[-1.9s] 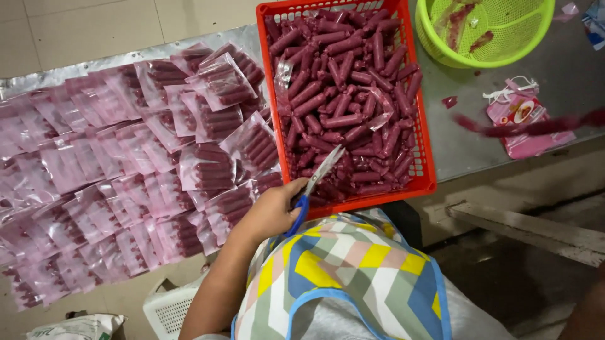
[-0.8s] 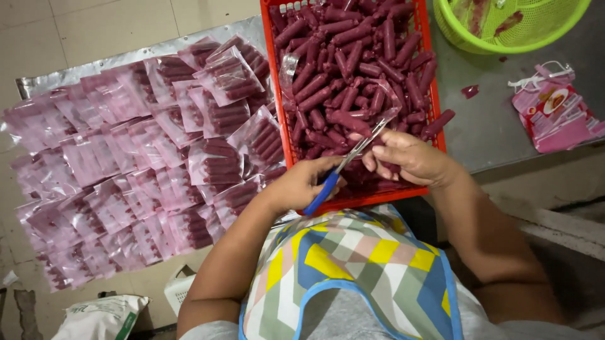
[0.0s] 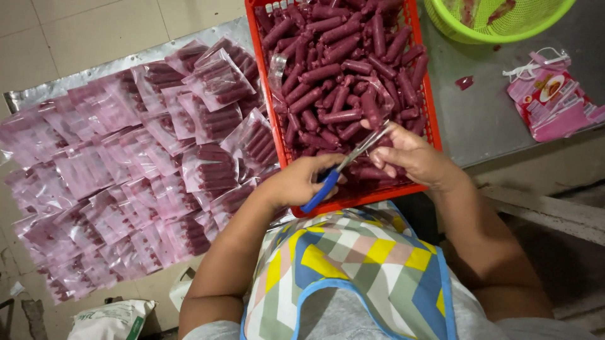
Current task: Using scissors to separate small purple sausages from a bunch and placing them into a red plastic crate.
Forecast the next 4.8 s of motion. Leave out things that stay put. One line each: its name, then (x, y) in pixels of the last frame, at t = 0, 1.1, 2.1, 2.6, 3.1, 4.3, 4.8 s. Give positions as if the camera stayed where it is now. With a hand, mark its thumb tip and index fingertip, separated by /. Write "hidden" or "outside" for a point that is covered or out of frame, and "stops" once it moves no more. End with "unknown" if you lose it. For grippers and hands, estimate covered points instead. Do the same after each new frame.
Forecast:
blue-handled scissors: (342, 166) (339, 155) (326, 150) (342, 165) (324, 164) (346, 174) (308, 175)
string of purple sausages: (380, 137) (374, 139) (369, 134) (377, 145) (385, 134) (375, 145) (362, 118)
left hand: (336, 191)/(350, 161) (336, 181)/(350, 146) (326, 176)/(337, 144) (336, 194)/(348, 161) (318, 188)/(330, 158) (340, 192)/(351, 164) (303, 196)/(315, 174)
right hand: (379, 152)/(366, 128) (365, 162)/(348, 138) (370, 165)/(359, 148) (377, 148)/(363, 131) (389, 153)/(379, 134) (377, 159)/(361, 141) (369, 129)/(364, 103)

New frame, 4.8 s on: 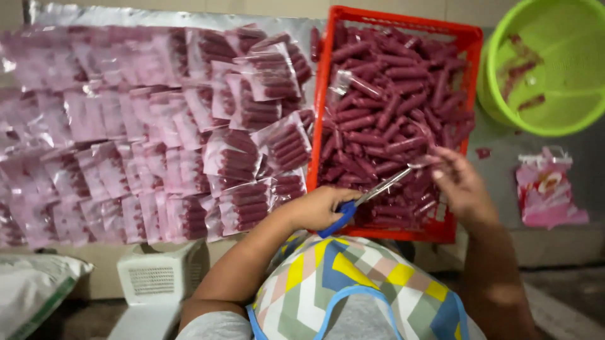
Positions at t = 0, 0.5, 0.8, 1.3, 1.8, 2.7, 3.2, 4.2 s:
blue-handled scissors: (361, 200) (300, 196) (282, 211) (279, 215) (305, 195) (320, 206) (304, 215) (317, 213)
left hand: (352, 219)/(368, 200) (306, 220)/(311, 191) (291, 229)/(290, 202) (286, 231)/(284, 208) (307, 215)/(309, 187) (325, 237)/(328, 204) (312, 240)/(311, 211) (325, 238)/(325, 208)
right hand: (433, 173)/(433, 147) (311, 29)/(314, 7) (315, 43)/(319, 26) (303, 37)/(304, 14) (435, 124)/(428, 94) (347, 162)/(356, 152) (346, 153)/(342, 143) (556, 206)/(497, 203)

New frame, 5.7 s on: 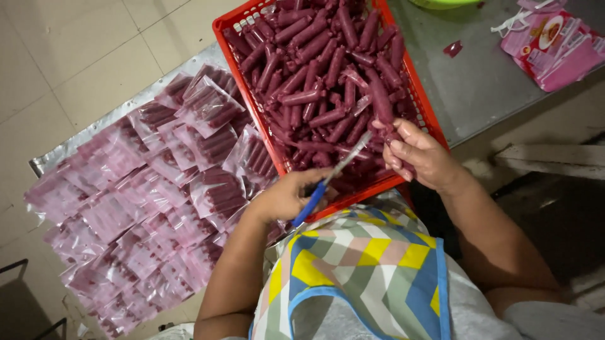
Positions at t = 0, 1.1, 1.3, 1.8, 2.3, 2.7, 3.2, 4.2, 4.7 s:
blue-handled scissors: (329, 178) (337, 169) (321, 154) (342, 176) (321, 157) (340, 174) (311, 155) (328, 171) (331, 170)
string of purple sausages: (389, 130) (367, 143) (353, 134) (383, 127) (372, 142) (374, 142) (363, 146) (381, 120) (379, 119)
left hand: (325, 202)/(337, 171) (336, 193)/(346, 161) (325, 188)/(334, 150) (334, 199)/(348, 165) (325, 185)/(331, 153) (336, 195)/(347, 163) (315, 181)/(322, 152) (316, 200)/(320, 170) (314, 189)/(320, 169)
right hand: (392, 142)/(381, 129) (370, 157)/(357, 145) (356, 167)/(344, 151) (394, 137)/(377, 124) (370, 156)/(363, 147) (376, 152)/(362, 133) (359, 156)/(349, 138) (372, 129)/(367, 104) (368, 128)/(366, 102)

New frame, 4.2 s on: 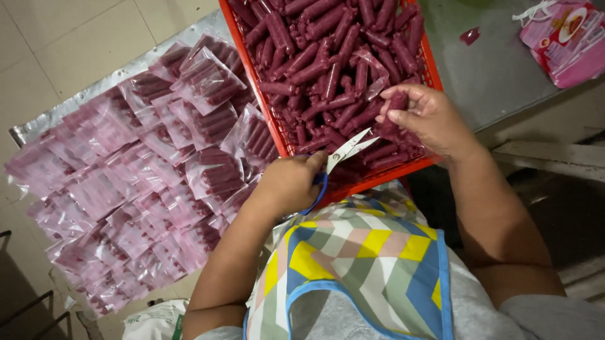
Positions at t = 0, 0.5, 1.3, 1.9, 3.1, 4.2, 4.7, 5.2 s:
blue-handled scissors: (334, 160) (337, 158) (332, 148) (338, 157) (309, 170) (345, 180) (355, 174) (312, 160)
scrap of clear sausage casing: hidden hidden (373, 106) (369, 117) (414, 100) (376, 129) (375, 131) hidden
left hand: (319, 188)/(325, 157) (319, 177)/(326, 157) (328, 174)/(322, 138) (334, 184)/(333, 148) (313, 191)/(316, 162) (349, 201)/(360, 185) (362, 197)/(374, 180) (327, 185)/(334, 162)
right hand: (385, 118)/(381, 91) (381, 116)/(380, 88) (380, 108)/(379, 106) (373, 124)/(371, 117) (416, 109)/(408, 92) (381, 135)/(381, 127) (381, 129)/(382, 134) unknown

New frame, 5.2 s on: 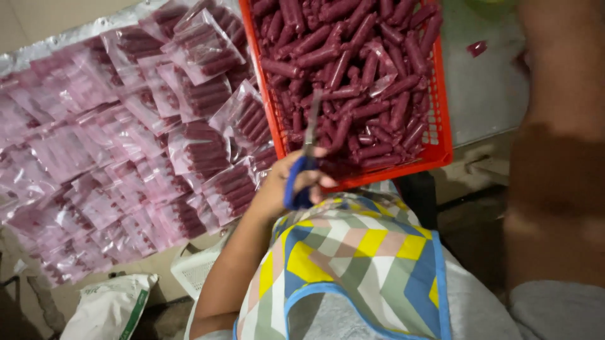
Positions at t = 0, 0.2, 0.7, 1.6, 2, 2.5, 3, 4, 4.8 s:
blue-handled scissors: (308, 153) (278, 151) (277, 164) (249, 179) (270, 181) (316, 188) (312, 173) (307, 190) (289, 195)
string of purple sausages: hidden hidden hidden (305, 126) (475, 115) (374, 133) (352, 146) hidden hidden
left hand: (320, 181)/(330, 157) (293, 172)/(297, 148) (288, 181)/(292, 158) (264, 196)/(264, 171) (277, 202)/(283, 175) (315, 211)/(325, 178) (315, 204)/(324, 173) (306, 210)/(317, 182) (292, 210)/(296, 180)

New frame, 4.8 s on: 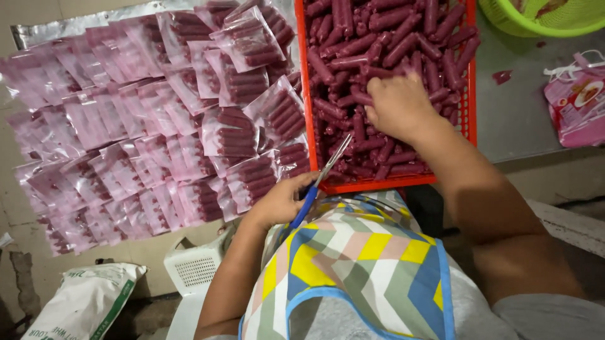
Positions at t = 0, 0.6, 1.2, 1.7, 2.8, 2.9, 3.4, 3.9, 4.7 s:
blue-handled scissors: (317, 183) (343, 177) (350, 168) (363, 144) (324, 163) (323, 164) (328, 160) (332, 156) (351, 162)
short piece of purple sausage: (363, 97) (403, 150) (428, 116) (421, 76) hidden hidden hidden hidden hidden
long string of purple sausages: hidden hidden hidden hidden (402, 46) (419, 28) (463, 61) (535, 115) (391, 137)
left hand: (318, 198)/(325, 170) (341, 204)/(361, 181) (347, 188)/(362, 155) (351, 161)/(357, 129) (319, 179)/(324, 157) (318, 180)/(322, 157) (322, 184)/(327, 154) (328, 179)/(336, 147) (350, 188)/(364, 157)
right hand: (368, 107)/(376, 94) (400, 157)/(399, 137) (412, 134)/(418, 113) (408, 89)/(415, 68) (410, 50)/(408, 40) (426, 27)/(427, 15) unknown

